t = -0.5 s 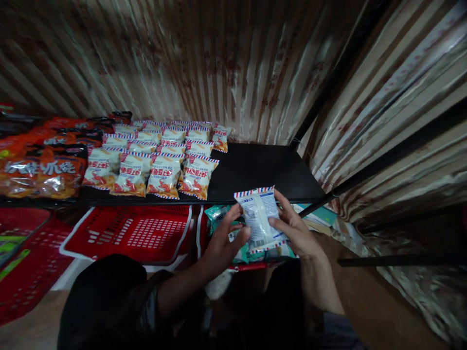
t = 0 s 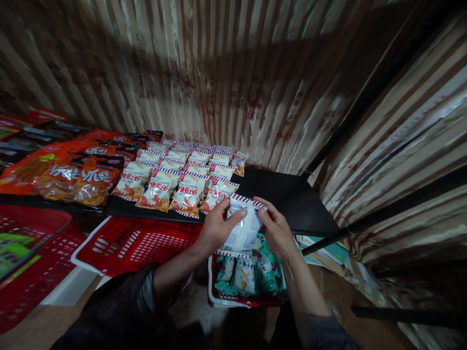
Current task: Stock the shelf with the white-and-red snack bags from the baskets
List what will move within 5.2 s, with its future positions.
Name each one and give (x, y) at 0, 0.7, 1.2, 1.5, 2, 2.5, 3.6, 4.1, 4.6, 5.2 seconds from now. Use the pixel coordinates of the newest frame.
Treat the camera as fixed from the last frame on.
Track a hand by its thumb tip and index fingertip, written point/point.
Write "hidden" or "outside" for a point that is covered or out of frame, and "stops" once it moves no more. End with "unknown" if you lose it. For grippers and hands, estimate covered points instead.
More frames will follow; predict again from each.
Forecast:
white-and-red snack bag: (242, 226) (243, 213) (250, 217) (252, 216) (237, 183) (236, 182) (220, 187) (220, 195) stops
left hand: (246, 212)/(240, 209) (237, 218)/(238, 210) (242, 220)/(245, 213) (240, 218)/(245, 213) (230, 193)/(226, 192) (232, 194)/(227, 193) (215, 189)/(216, 183) unknown
right hand: (257, 209)/(251, 202) (259, 201)/(258, 200) (266, 194)/(262, 197) (270, 193)/(266, 197) (259, 192)/(256, 191) (249, 200)/(249, 193) (240, 219)/(228, 204) (218, 231)/(207, 225) (230, 221)/(230, 215) (237, 210)/(239, 209)

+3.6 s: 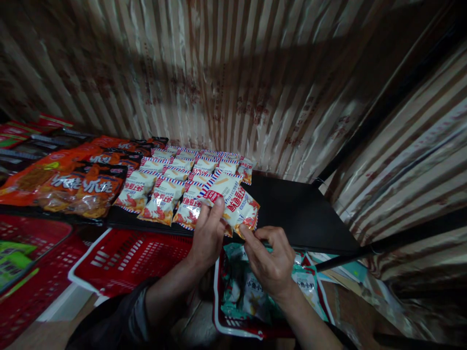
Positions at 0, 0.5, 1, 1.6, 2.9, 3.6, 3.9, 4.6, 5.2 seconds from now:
white-and-red snack bag: (231, 201) (229, 209) (229, 209) (229, 210) (231, 210) (243, 205) (243, 206) (252, 205) (262, 214)
right hand: (253, 239)/(241, 224) (228, 251)/(216, 245) (241, 241)/(241, 234) (248, 227)/(250, 225) (245, 231)/(247, 230) (252, 227)/(255, 226) (249, 229)/(252, 224) (263, 224)/(262, 218) (271, 219)/(269, 214)

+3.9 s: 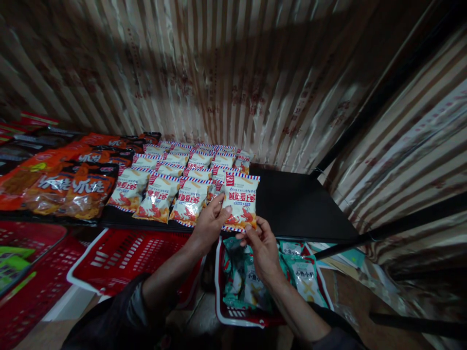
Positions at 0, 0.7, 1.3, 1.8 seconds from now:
white-and-red snack bag: (240, 200) (249, 199) (259, 207) (263, 206)
left hand: (238, 207)/(230, 193) (247, 216)/(241, 198) (249, 225)/(243, 203) (247, 229)/(251, 212)
right hand: (246, 223)/(250, 219) (261, 218)/(260, 212) (269, 213)/(267, 208) (272, 212)/(270, 209)

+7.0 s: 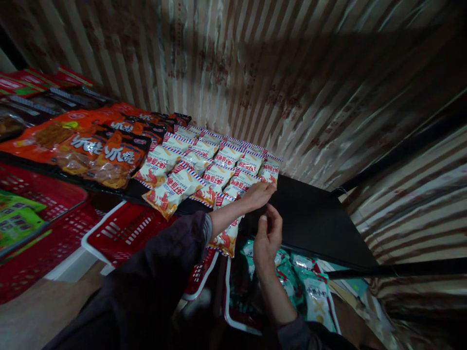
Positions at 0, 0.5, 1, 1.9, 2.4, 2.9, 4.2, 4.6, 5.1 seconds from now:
white-and-red snack bag: hidden hidden hidden (173, 261) (169, 258) (165, 255) (178, 200) (184, 202) (170, 196)
right hand: (263, 216)/(267, 206) (244, 241)/(249, 228) (214, 249)/(219, 234) (180, 254)/(182, 252) (176, 252)/(180, 247) (180, 244)/(174, 243) (191, 210)/(192, 194) (198, 203)/(199, 185) (190, 206)/(200, 188)

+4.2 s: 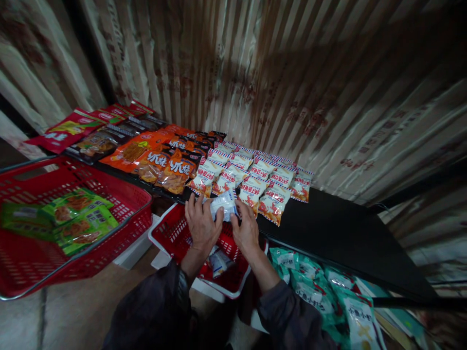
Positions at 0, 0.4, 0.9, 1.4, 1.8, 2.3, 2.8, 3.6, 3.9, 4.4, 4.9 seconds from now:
white-and-red snack bag: (223, 206) (228, 208) (220, 201) (249, 211) (250, 219) (250, 214) (256, 224) (320, 224) (330, 225) (321, 218) (315, 211)
left hand: (220, 209)/(212, 200) (224, 211)/(216, 205) (220, 207)/(212, 198) (243, 234)/(249, 222) (237, 227)/(232, 213) (244, 230)/(234, 215) (251, 226)/(244, 216) (320, 218)/(309, 215) (337, 213)/(324, 213) (319, 196)/(303, 206) (306, 186)/(294, 198)
right hand: (234, 215)/(234, 201) (240, 209)/(240, 194) (237, 211)/(242, 196) (250, 207)/(252, 199) (255, 215)/(255, 206) (255, 220)/(257, 208) (259, 227)/(261, 216) (336, 219)/(323, 215) (345, 216)/(332, 215) (345, 222)/(326, 219) (332, 230)/(329, 234)

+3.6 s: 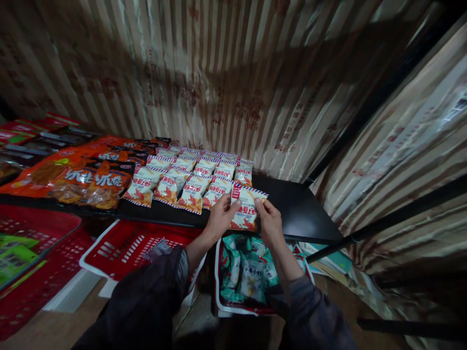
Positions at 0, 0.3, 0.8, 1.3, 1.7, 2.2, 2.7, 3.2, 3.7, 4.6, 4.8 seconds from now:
white-and-red snack bag: (246, 207) (256, 206) (251, 202) (244, 197) (248, 200) (242, 202) (257, 193) (258, 189) (257, 192) (269, 198) (272, 196)
left hand: (242, 202)/(238, 202) (254, 195)/(251, 197) (244, 184)/(236, 195) (232, 178)/(226, 190) (242, 184)/(239, 186) (236, 181)/(233, 190) (241, 180)/(237, 182) (257, 195)/(246, 184) (256, 195)/(249, 187) (257, 204)/(255, 189) (261, 206)/(265, 195)
right hand: (255, 199)/(251, 199) (265, 196)/(261, 197) (267, 201)/(259, 202) (258, 209)/(260, 214) (263, 211)/(267, 216) (262, 214)/(268, 220) (273, 206)/(280, 212) (271, 204)/(276, 212) (273, 201)/(266, 199) (273, 201)/(270, 198) (273, 201)/(273, 197)

